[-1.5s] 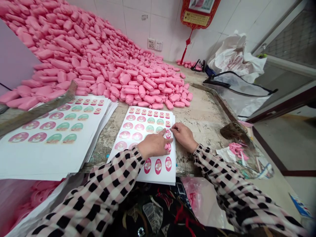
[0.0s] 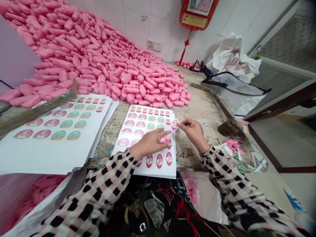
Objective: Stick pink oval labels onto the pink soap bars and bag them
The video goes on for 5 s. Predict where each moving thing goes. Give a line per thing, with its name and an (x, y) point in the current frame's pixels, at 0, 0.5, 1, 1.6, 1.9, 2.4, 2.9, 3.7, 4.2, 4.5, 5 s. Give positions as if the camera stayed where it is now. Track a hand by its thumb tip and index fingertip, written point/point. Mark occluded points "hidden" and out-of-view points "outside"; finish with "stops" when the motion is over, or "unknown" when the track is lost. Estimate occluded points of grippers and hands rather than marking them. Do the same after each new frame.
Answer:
pink soap bar: (163, 140) (152, 141) (151, 142) (155, 144) (154, 148) hidden hidden hidden hidden hidden hidden
pink soap bar: hidden hidden hidden hidden hidden hidden (177, 102) (163, 158) (167, 161) stops
pink oval label: (174, 124) (153, 141) (152, 141) (156, 145) (155, 148) hidden hidden hidden hidden hidden hidden
left hand: (172, 143)/(172, 132) (150, 125)/(161, 129) (151, 125)/(162, 130) (149, 125)/(162, 135) (161, 139)/(159, 141) unknown
right hand: (178, 123)/(182, 126) (159, 140)/(163, 141) (157, 140)/(161, 142) (155, 140)/(160, 132) (156, 137)/(157, 137) (169, 105)/(170, 104) (172, 104)/(174, 103) (177, 142)/(176, 143) stops

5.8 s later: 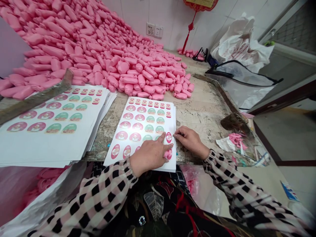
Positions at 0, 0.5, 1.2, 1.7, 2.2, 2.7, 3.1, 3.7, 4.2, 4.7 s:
pink soap bar: (167, 155) (167, 154) (167, 155) (167, 155) (167, 155) (167, 153) (167, 153) (153, 145) (149, 147) (150, 147)
pink oval label: (169, 137) (169, 137) (169, 137) (169, 137) (169, 137) (169, 137) (169, 137) (174, 130) (149, 148) (151, 146)
left hand: (168, 160)/(173, 146) (168, 160)/(173, 146) (168, 160)/(173, 147) (167, 160)/(173, 146) (168, 161)/(173, 147) (168, 160)/(174, 146) (167, 159)/(174, 146) (160, 136)/(165, 136) (145, 128)/(159, 136) (145, 129)/(161, 136)
right hand: (176, 135)/(175, 136) (176, 137)/(176, 138) (176, 137)/(176, 139) (176, 138)/(175, 139) (174, 133)/(174, 134) (173, 135)/(175, 137) (172, 135)/(175, 137) (178, 130)/(180, 132) (154, 146)/(160, 147) (154, 146)/(158, 147)

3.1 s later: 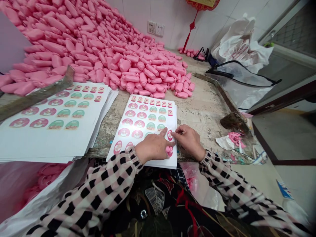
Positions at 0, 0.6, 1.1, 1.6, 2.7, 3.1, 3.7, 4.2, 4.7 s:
pink soap bar: (168, 150) (155, 142) (151, 144) (152, 144) hidden hidden hidden hidden hidden
pink soap bar: hidden hidden hidden hidden hidden hidden (157, 113) (156, 158) (166, 170)
pink oval label: (170, 135) (176, 128) (152, 145) (153, 143) hidden hidden hidden hidden hidden
left hand: (168, 156)/(175, 144) (162, 133)/(167, 134) (148, 126)/(161, 133) (148, 126)/(163, 133) unknown
right hand: (173, 133)/(176, 135) (180, 128)/(182, 130) (157, 142)/(162, 144) (157, 143)/(160, 145) (166, 100)/(166, 102) (160, 96)/(157, 96) (159, 115)/(158, 110) (182, 148)/(178, 149) (178, 147)/(178, 148)

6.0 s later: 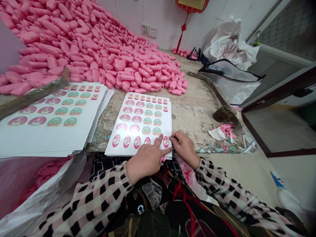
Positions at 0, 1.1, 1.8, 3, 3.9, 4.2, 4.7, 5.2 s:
pink soap bar: (163, 159) (163, 158) (145, 145) (146, 145) hidden hidden hidden hidden
pink soap bar: hidden hidden hidden hidden hidden hidden (135, 135) (151, 154)
pink oval label: (166, 142) (166, 142) (153, 140) (147, 147) hidden hidden hidden hidden
left hand: (160, 161)/(172, 148) (161, 160)/(172, 147) (142, 127)/(155, 132) (140, 127)/(154, 132) unknown
right hand: (171, 138)/(171, 139) (169, 139)/(172, 142) (159, 136)/(162, 138) (148, 141)/(152, 138) (149, 91)/(146, 89) (146, 90)/(144, 85) (143, 137)/(142, 131) (168, 142)/(167, 143)

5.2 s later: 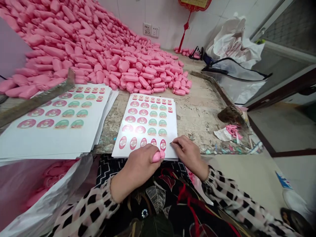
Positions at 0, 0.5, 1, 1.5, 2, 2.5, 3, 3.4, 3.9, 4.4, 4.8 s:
pink soap bar: (158, 156) (162, 166) (163, 165) (163, 165) (164, 165) (164, 165) (164, 164) (164, 163) (164, 164) (165, 165) (152, 159)
pink oval label: (163, 145) (163, 145) (163, 145) (163, 145) (163, 145) (163, 145) (163, 145) (163, 145) (164, 142) (157, 137) (161, 132)
left hand: (160, 158)/(159, 158) (159, 168)/(166, 154) (161, 167)/(168, 152) (162, 167)/(168, 152) (161, 168)/(168, 152) (161, 168)/(168, 152) (162, 168)/(170, 149) (162, 167)/(171, 145) (162, 167)/(171, 149) (164, 171)/(172, 151) (160, 159)/(161, 145)
right hand: (174, 143)/(173, 144) (170, 142)/(170, 144) (170, 144)/(170, 144) (171, 143)/(170, 144) (170, 145)/(170, 146) (170, 142)/(169, 143) (167, 142)/(169, 144) (166, 142)/(170, 144) (168, 140)/(170, 142) (160, 134)/(162, 136) (165, 131)/(167, 133)

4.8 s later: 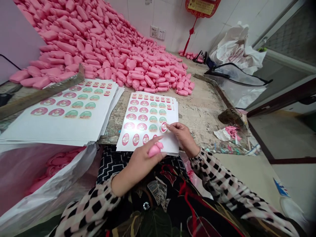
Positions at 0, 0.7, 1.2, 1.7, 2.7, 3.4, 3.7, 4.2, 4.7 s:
pink soap bar: (155, 149) (150, 144) (151, 144) (153, 145) (155, 145) (156, 144) (154, 143) stops
pink oval label: (164, 127) (152, 144) (153, 144) (154, 146) (155, 147) (159, 146) (155, 143) stops
left hand: (162, 150)/(164, 138) (147, 129)/(158, 131) (148, 129)/(158, 131) (149, 129)/(159, 136) (153, 136)/(160, 135) (165, 156)/(160, 136) (151, 132)/(161, 135) (148, 130)/(162, 135) (151, 133)/(159, 139)
right hand: (169, 126)/(170, 129) (157, 142)/(159, 143) (157, 142)/(159, 143) (159, 140)/(161, 138) (157, 145)/(160, 131) (157, 147)/(160, 130) (170, 135)/(164, 134) (165, 139)/(162, 138) (163, 139)/(162, 140)

